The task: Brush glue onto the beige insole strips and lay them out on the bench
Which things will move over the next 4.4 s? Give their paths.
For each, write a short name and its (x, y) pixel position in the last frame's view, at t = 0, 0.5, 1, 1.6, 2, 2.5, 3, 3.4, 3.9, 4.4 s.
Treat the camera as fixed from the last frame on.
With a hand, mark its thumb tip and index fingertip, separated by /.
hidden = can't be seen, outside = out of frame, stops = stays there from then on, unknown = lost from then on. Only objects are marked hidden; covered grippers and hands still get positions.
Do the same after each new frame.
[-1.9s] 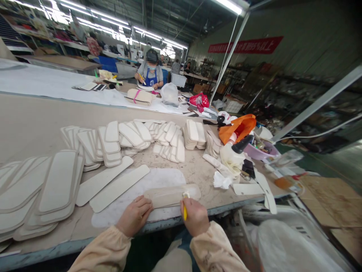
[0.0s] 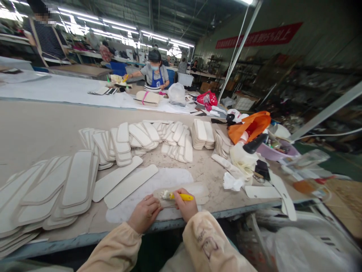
yellow-handled glue brush: (178, 196) (179, 201) (216, 192) (202, 194) (205, 197) (201, 196) (195, 207) (202, 200) (212, 208) (218, 213)
off-white insole strip: (132, 185) (132, 185) (132, 185) (132, 185) (132, 185) (132, 185) (132, 185) (132, 185) (134, 183) (118, 178)
left hand: (161, 206)/(162, 208) (161, 207)/(162, 208) (162, 206)/(163, 208) (162, 207)/(163, 208) (162, 208)/(163, 207) (163, 208)/(163, 208) (163, 208)/(164, 207) (162, 207)/(163, 210) (140, 199)/(140, 192) (120, 192)/(119, 196)
right hand: (175, 192)/(174, 197) (178, 196)/(177, 200) (213, 188)/(212, 191) (200, 192)/(201, 195) (202, 194)/(202, 197) (199, 194)/(198, 195) (195, 203)/(194, 205) (201, 196)/(198, 201) (207, 211)/(205, 202) (213, 216)/(210, 205)

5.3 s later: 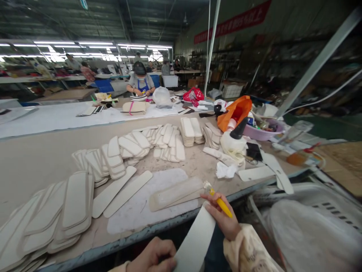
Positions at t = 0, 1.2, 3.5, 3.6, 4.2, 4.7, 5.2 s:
yellow-handled glue brush: (218, 199) (202, 175) (208, 190) (210, 194) (210, 219) (213, 219) (210, 218)
beige insole strip: (178, 193) (178, 193) (181, 193) (183, 195) (178, 222) (186, 224) (182, 222)
off-white insole strip: (195, 240) (177, 192) (182, 192) (184, 194) (179, 224) (187, 227) (181, 225)
left hand: (177, 265)/(171, 271) (156, 196)/(156, 195) (157, 191)/(161, 186) (161, 189)/(163, 183) (157, 176)/(154, 170) (168, 187)/(174, 184) (167, 190)/(168, 185)
right hand: (208, 206)/(214, 201) (197, 176)/(197, 175) (202, 198)/(201, 192) (203, 198)/(203, 192) (195, 229)/(204, 226) (198, 225)/(206, 226) (195, 226)/(204, 225)

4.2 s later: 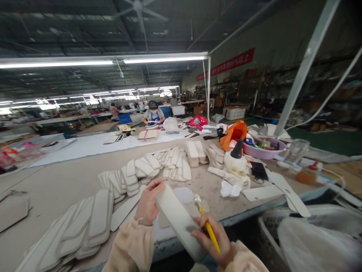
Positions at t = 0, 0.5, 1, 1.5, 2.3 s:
beige insole strip: (180, 222) (188, 227) (184, 226) stops
off-white insole strip: (180, 221) (188, 225) (184, 224) stops
left hand: (165, 184)/(163, 181) (173, 194)/(178, 194) (173, 197)/(174, 195) (169, 198)/(170, 200) (171, 196)/(172, 198)

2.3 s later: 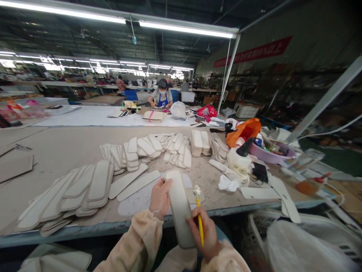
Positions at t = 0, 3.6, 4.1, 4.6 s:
yellow-handled glue brush: (200, 215) (258, 171) (256, 172) (226, 181)
right hand: (189, 219)/(194, 220) (258, 164)/(252, 169) (255, 166)/(253, 171) unknown

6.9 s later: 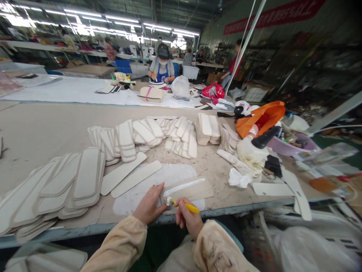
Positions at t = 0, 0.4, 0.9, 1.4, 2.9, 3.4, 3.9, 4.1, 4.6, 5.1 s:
yellow-handled glue brush: (182, 204) (207, 197) (225, 190) (224, 189) (227, 212) (228, 201) (229, 193) (223, 184) (218, 181) (215, 180)
off-white insole strip: (137, 178) (137, 178) (137, 178) (137, 178) (197, 236) (193, 216) (190, 202) (189, 192) (188, 190) (186, 191)
left hand: (166, 206)/(165, 184) (167, 206)/(166, 185) (167, 205)/(165, 185) (166, 204)/(165, 185) (178, 244)/(176, 251) unknown
right hand: (181, 201)/(176, 207) (205, 192)/(200, 196) (225, 185)/(219, 188) (222, 185)/(215, 187) (222, 220)/(224, 213) unknown

